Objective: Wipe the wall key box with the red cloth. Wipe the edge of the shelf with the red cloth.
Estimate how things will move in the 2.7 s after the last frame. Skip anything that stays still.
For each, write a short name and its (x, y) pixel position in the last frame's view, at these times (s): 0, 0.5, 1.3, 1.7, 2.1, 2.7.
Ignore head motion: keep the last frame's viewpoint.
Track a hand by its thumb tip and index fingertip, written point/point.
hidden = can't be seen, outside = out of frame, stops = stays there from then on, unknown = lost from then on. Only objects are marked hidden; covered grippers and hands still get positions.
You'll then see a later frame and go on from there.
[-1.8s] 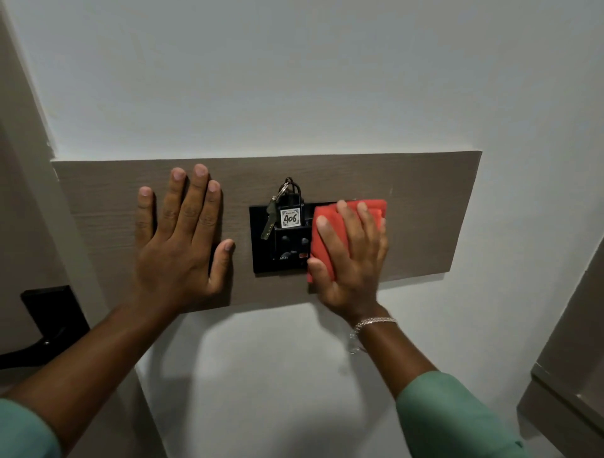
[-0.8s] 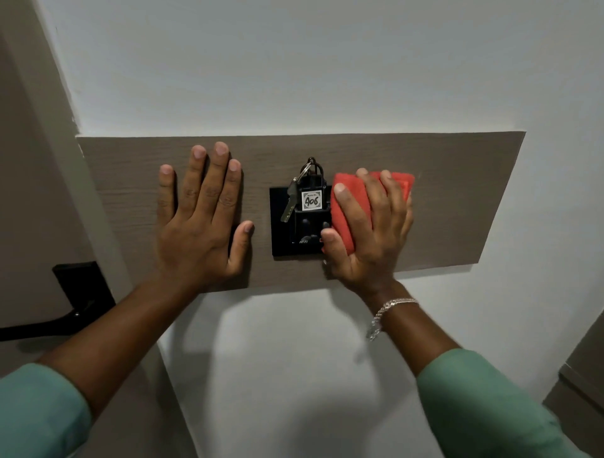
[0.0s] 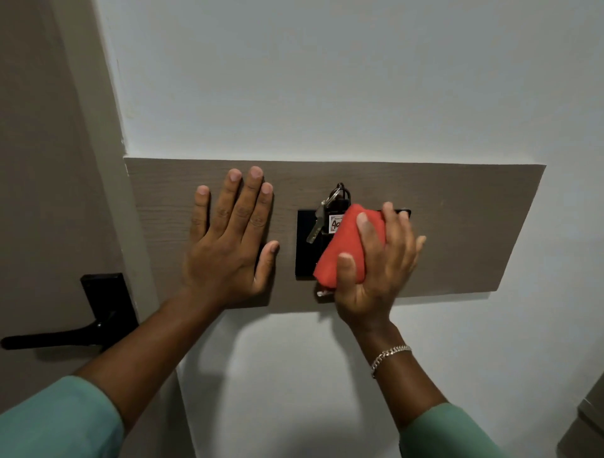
red cloth: (352, 246) (343, 251) (400, 251) (571, 291) outside outside
left hand: (271, 235)/(261, 179) (272, 236)/(260, 180) (387, 243)/(368, 233) (552, 282)/(564, 268) outside outside
right hand: (336, 241)/(355, 208) (308, 265)/(334, 222) (376, 266)/(414, 205) (555, 307)/(559, 274) outside outside

